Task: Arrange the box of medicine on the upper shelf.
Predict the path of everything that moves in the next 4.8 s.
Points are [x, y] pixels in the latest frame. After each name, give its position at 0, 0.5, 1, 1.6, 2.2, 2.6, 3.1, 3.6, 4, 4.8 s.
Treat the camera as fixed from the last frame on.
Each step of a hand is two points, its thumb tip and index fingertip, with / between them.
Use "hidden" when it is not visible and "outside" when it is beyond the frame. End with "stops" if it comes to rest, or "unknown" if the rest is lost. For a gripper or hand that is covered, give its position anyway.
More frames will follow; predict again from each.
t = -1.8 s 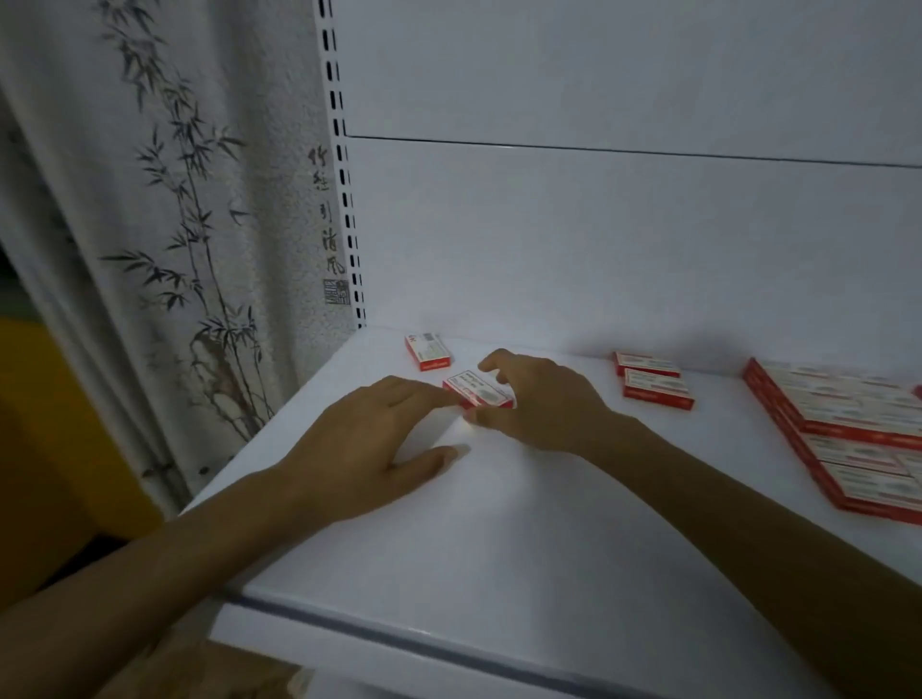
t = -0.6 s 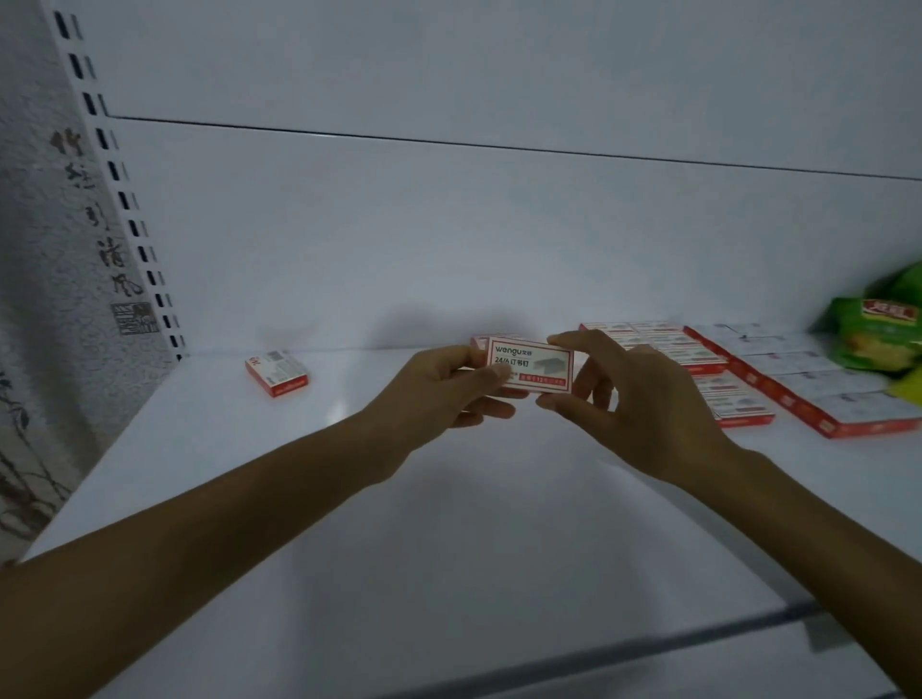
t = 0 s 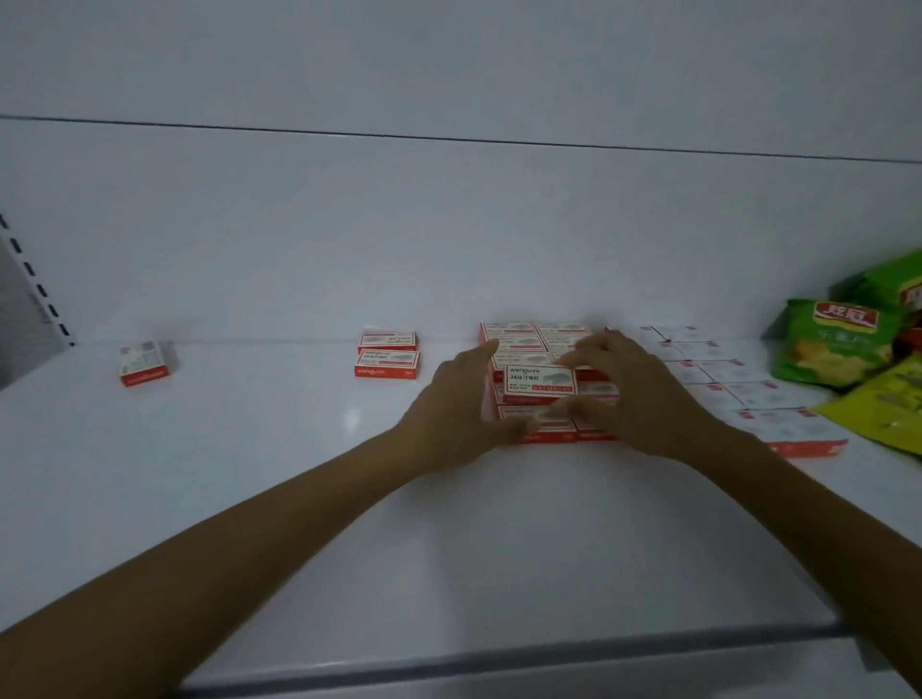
small red and white box: [388, 362] [388, 362] [388, 362] [388, 362] [388, 362] [383, 365] [416, 341] [566, 322] [615, 331] [597, 382]
left hand: [543, 422]/[516, 339] [544, 414]/[519, 350] [532, 408]/[519, 354] [542, 412]/[532, 356] [385, 392]/[346, 333] [379, 392]/[339, 331] [390, 348]/[381, 310] [530, 340]/[536, 296] [576, 386]/[567, 324] [564, 413]/[549, 387]
right hand: [547, 401]/[554, 357] [544, 390]/[546, 352] [545, 388]/[544, 351] [538, 386]/[545, 362] [419, 368]/[425, 339] [380, 380]/[395, 348] [427, 367]/[423, 311] [583, 350]/[589, 287] [634, 354]/[638, 304] [624, 399]/[612, 388]

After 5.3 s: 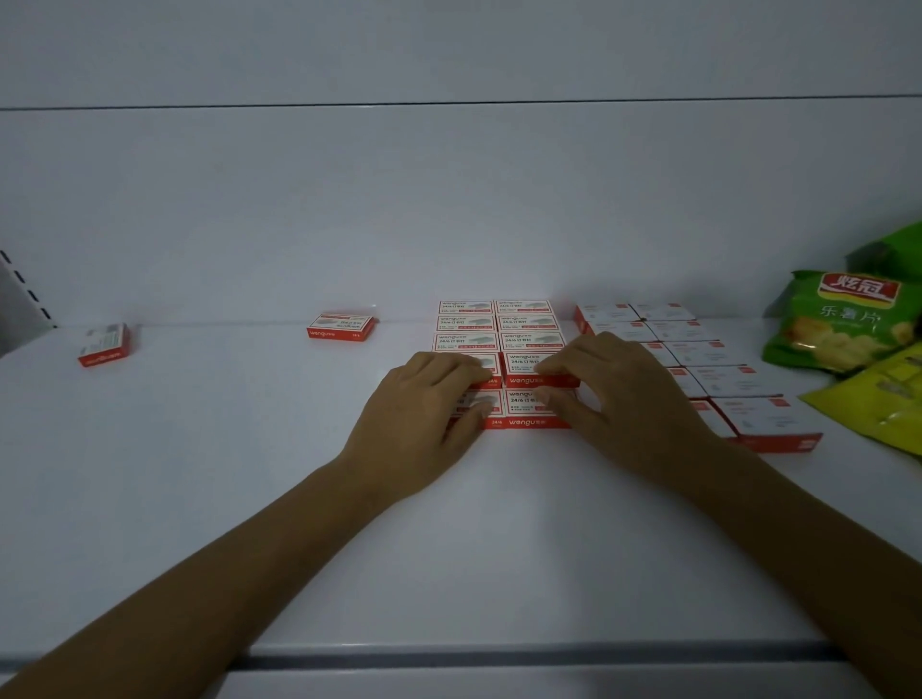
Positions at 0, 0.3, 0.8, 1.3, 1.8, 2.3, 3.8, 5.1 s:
small red and white box: [341, 326] [341, 326] [341, 326] [341, 326] [314, 341] [188, 339] [477, 367] [467, 392]
left hand: [487, 404]/[482, 373] [485, 402]/[484, 373] [487, 403]/[489, 375] [338, 391]/[353, 351] [234, 397]/[258, 344] [151, 358]/[167, 309] [435, 366]/[461, 343] [448, 409]/[430, 367]
right hand: [538, 388]/[542, 373] [539, 384]/[546, 371] [535, 386]/[538, 377] [354, 339]/[371, 325] [297, 345]/[327, 320] [170, 362]/[174, 316] [474, 414]/[504, 313] [470, 410]/[488, 362]

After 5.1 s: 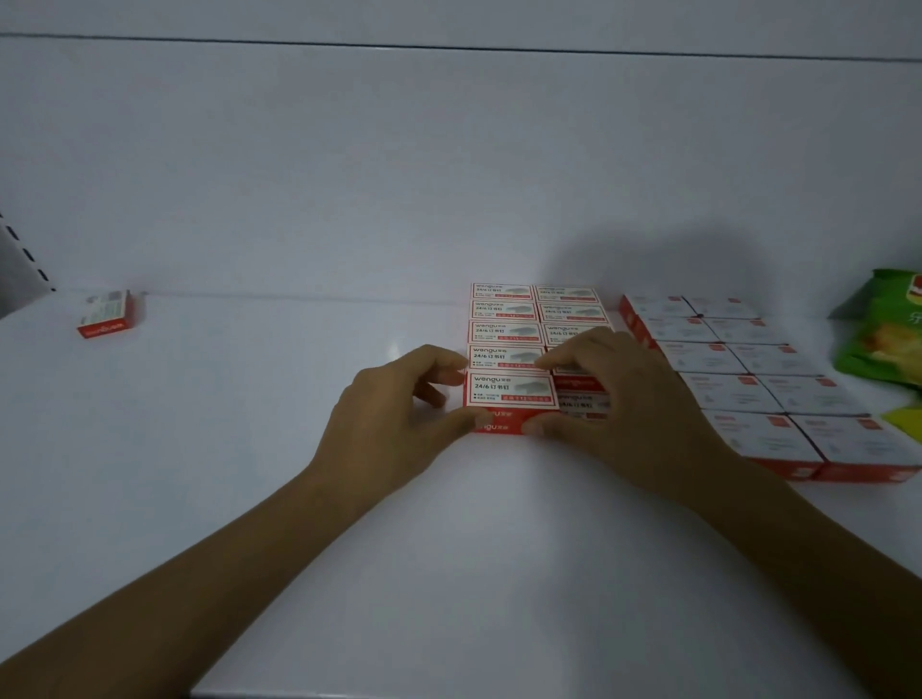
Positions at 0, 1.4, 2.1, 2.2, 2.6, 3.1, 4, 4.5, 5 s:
small red and white box: [105, 313] [106, 314] [185, 348] [199, 353] [359, 360] [575, 345] [629, 350] [628, 373] [595, 388]
left hand: [490, 412]/[468, 361] outside [60, 386]/[75, 288] [83, 377]/[102, 289] [285, 379]/[293, 321] [551, 390]/[526, 332] [640, 421]/[628, 400] [564, 428]/[550, 361] [532, 425]/[539, 363]
right hand: [517, 416]/[533, 358] [33, 339]/[75, 285] [128, 328]/[108, 345] [160, 332]/[138, 351] [310, 356]/[306, 344] [567, 413]/[551, 360] [674, 335]/[648, 299] [637, 348]/[630, 344] [591, 365]/[606, 358]

